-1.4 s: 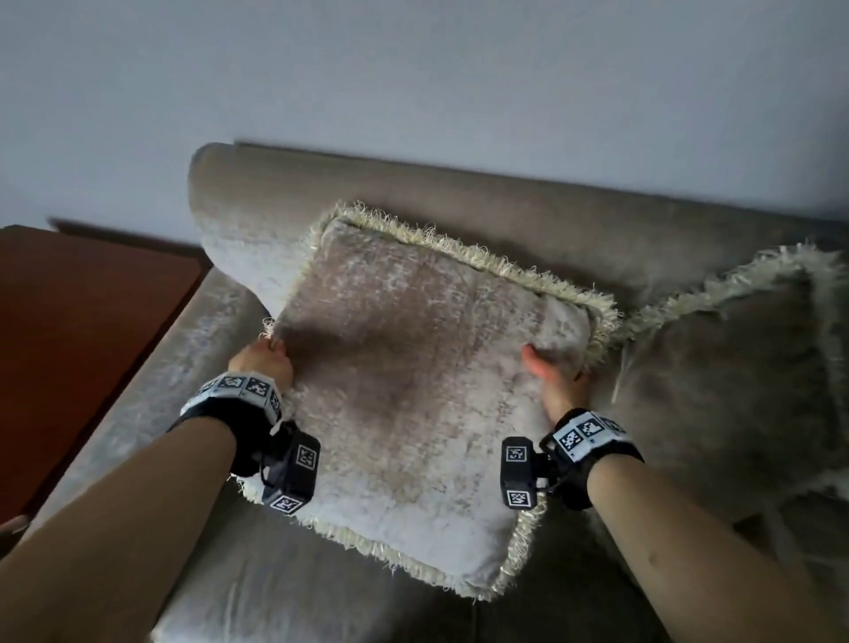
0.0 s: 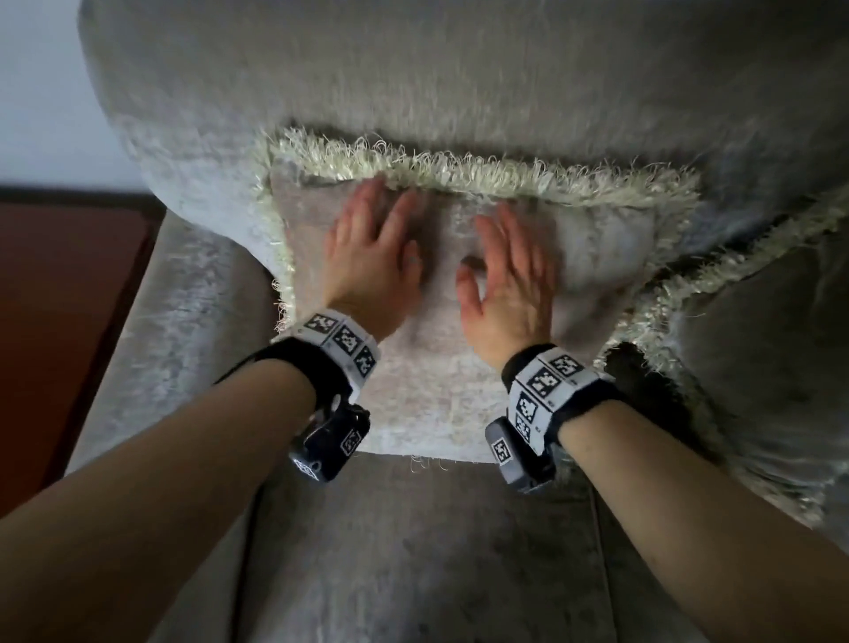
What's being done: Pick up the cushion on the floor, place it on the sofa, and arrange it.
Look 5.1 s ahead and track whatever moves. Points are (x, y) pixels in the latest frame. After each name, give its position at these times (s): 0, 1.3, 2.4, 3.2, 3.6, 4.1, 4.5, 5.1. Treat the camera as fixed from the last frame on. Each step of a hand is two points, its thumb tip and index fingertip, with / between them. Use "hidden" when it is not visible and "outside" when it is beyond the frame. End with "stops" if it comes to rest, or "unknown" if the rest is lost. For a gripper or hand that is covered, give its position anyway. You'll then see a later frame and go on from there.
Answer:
beige velvet fringed cushion: (458, 305) (449, 300) (442, 356) (438, 371) (442, 362) (430, 365) (428, 300) (414, 276)
left hand: (413, 246)/(408, 194) (382, 428)/(392, 373) (401, 477)/(405, 415) (352, 331)/(338, 289) (328, 322)/(296, 320) (337, 409)/(331, 414) (302, 279)/(290, 273) (299, 265)/(270, 214)
right hand: (463, 271)/(483, 217) (491, 448)/(474, 385) (413, 478)/(414, 427) (529, 336)/(562, 293) (543, 289)/(593, 228) (474, 291)/(515, 276) (563, 256)/(590, 268) (545, 324)/(566, 299)

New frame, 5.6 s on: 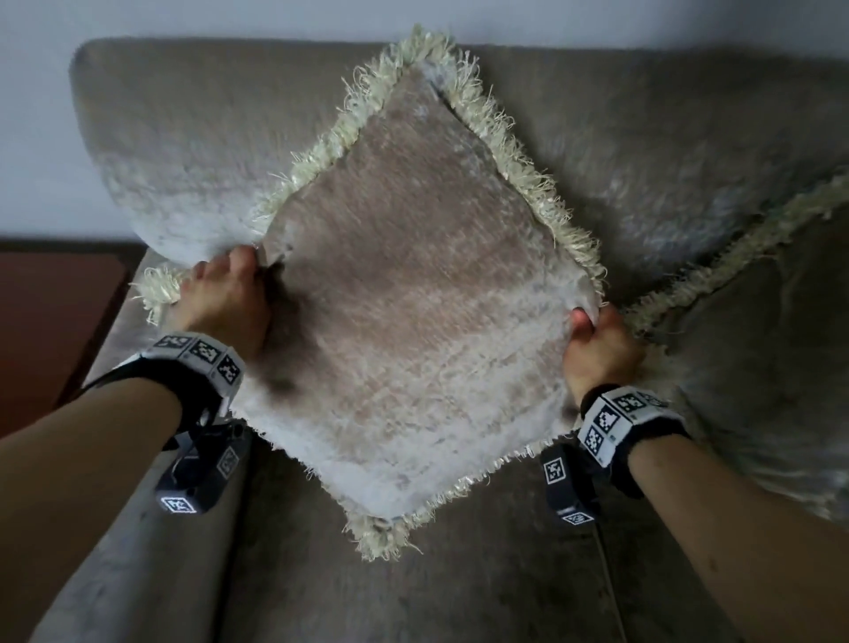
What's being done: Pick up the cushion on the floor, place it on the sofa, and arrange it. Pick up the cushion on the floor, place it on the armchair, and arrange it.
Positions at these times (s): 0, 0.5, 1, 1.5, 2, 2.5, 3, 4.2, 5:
beige velvet fringed cushion: (405, 302) (414, 317) (408, 327) (449, 424) (449, 424) hidden hidden hidden hidden
left hand: (277, 265)/(252, 268) (287, 307)/(270, 291) (297, 299)/(286, 258) outside/(81, 216) unknown
right hand: (581, 309)/(591, 324) (573, 310)/(590, 314) (540, 312)/(566, 290) (259, 147)/(241, 212) unknown

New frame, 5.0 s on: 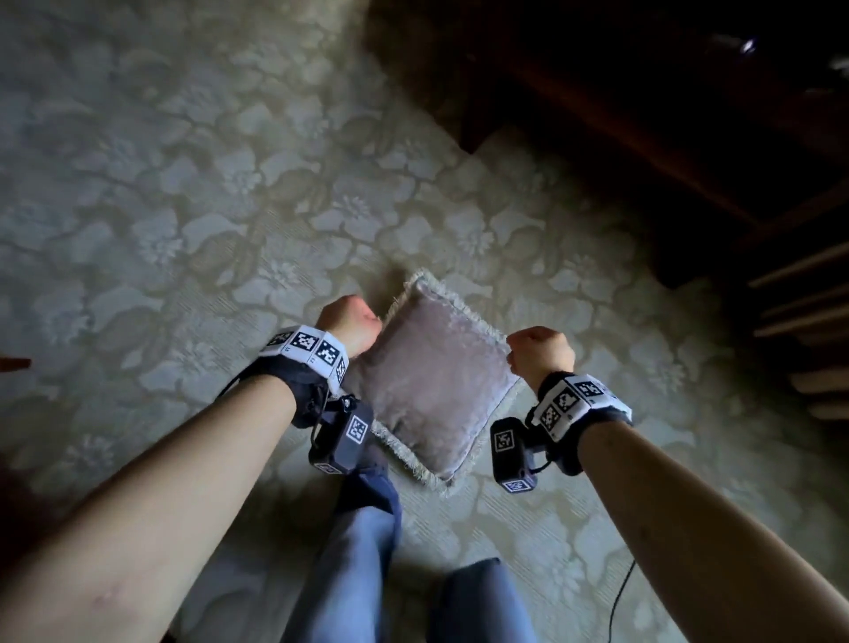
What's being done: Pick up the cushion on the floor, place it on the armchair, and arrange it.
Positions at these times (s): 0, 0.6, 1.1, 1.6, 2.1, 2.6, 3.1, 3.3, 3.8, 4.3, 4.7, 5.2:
mottled gray velvet fringed cushion: (427, 378) (439, 366) (439, 374) (552, 386) (806, 597) outside hidden hidden outside outside outside outside
left hand: (370, 324)/(377, 332) (421, 332)/(392, 329) (438, 336)/(404, 334) (572, 299)/(522, 298) outside unknown
right hand: (516, 344)/(503, 352) (468, 361)/(483, 387) (484, 375)/(493, 402) (656, 375)/(651, 416) outside unknown

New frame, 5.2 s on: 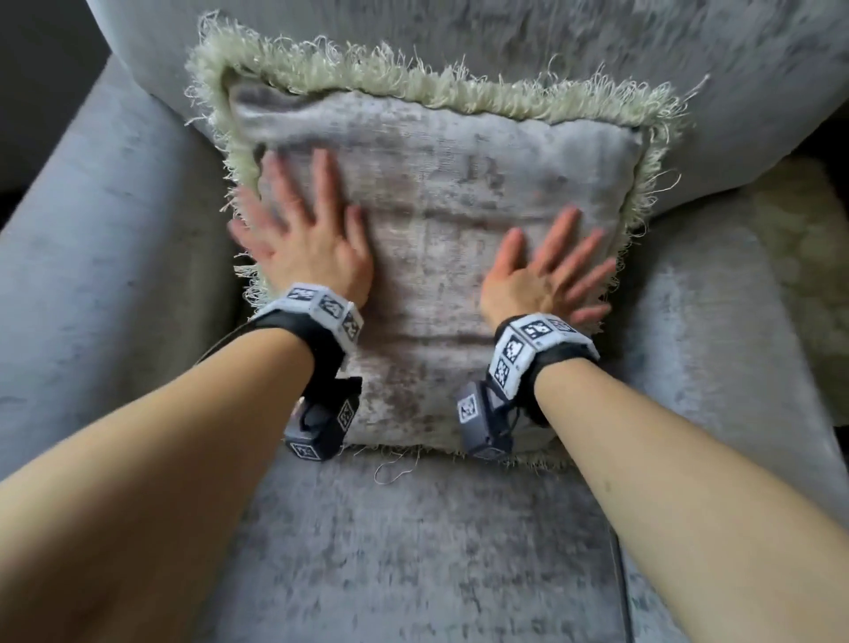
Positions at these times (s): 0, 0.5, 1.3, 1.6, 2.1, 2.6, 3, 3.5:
mottled gray velvet fringed cushion: (431, 262) (428, 268) (432, 268) (431, 268) (429, 267) (421, 270) (450, 237) (435, 243)
left hand: (355, 212)/(315, 162) (325, 308)/(281, 259) (304, 418)/(287, 422) (300, 364)/(270, 348) (318, 350)/(304, 356) (261, 296)/(242, 301) (288, 145)/(259, 135) (278, 207)/(269, 175)
right hand: (515, 235)/(570, 211) (506, 309)/(560, 279) (534, 426)/(540, 436) (528, 350)/(573, 327) (490, 200)/(534, 142) (567, 208)/(592, 213) (619, 265)/(624, 287) (568, 277)/(595, 293)

